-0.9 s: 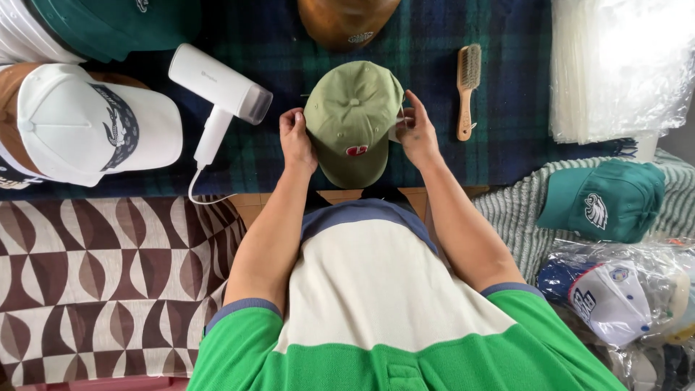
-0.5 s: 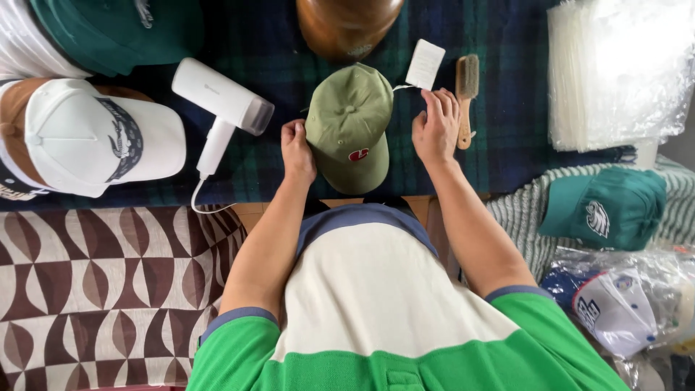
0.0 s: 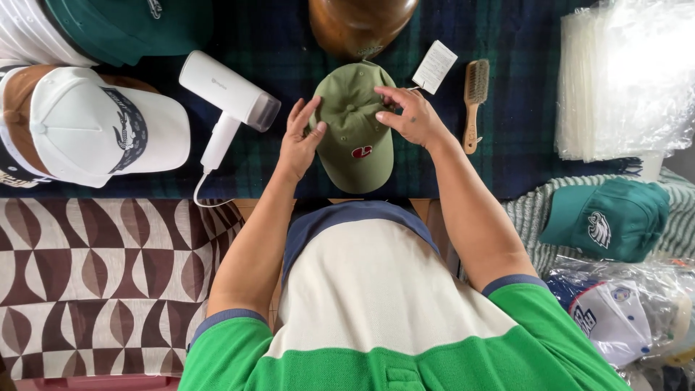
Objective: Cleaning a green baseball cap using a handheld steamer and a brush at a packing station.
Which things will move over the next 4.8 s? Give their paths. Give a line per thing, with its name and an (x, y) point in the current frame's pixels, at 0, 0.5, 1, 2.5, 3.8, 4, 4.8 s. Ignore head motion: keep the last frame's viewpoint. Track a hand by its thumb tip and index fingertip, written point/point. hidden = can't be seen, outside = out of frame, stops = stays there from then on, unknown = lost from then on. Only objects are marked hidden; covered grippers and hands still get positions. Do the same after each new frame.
olive green baseball cap with red logo: (354, 127) (358, 132) (360, 140) (364, 143) (364, 143) (362, 145) (377, 138)
white handheld steamer: (228, 101) (228, 101) (228, 101) (228, 101) (228, 101) (228, 101) (279, 94)
left hand: (324, 124)/(317, 99) (325, 126)/(324, 122) (336, 137)/(336, 124) (309, 98)/(313, 101) (324, 114)/(323, 122) (320, 132)/(315, 107) (283, 138)/(270, 126)
right hand: (377, 118)/(376, 92) (392, 131)/(391, 123) (391, 135)/(384, 122) (406, 111)/(392, 97) (398, 151)/(397, 140) (418, 138)/(422, 111) (423, 120)/(407, 111)

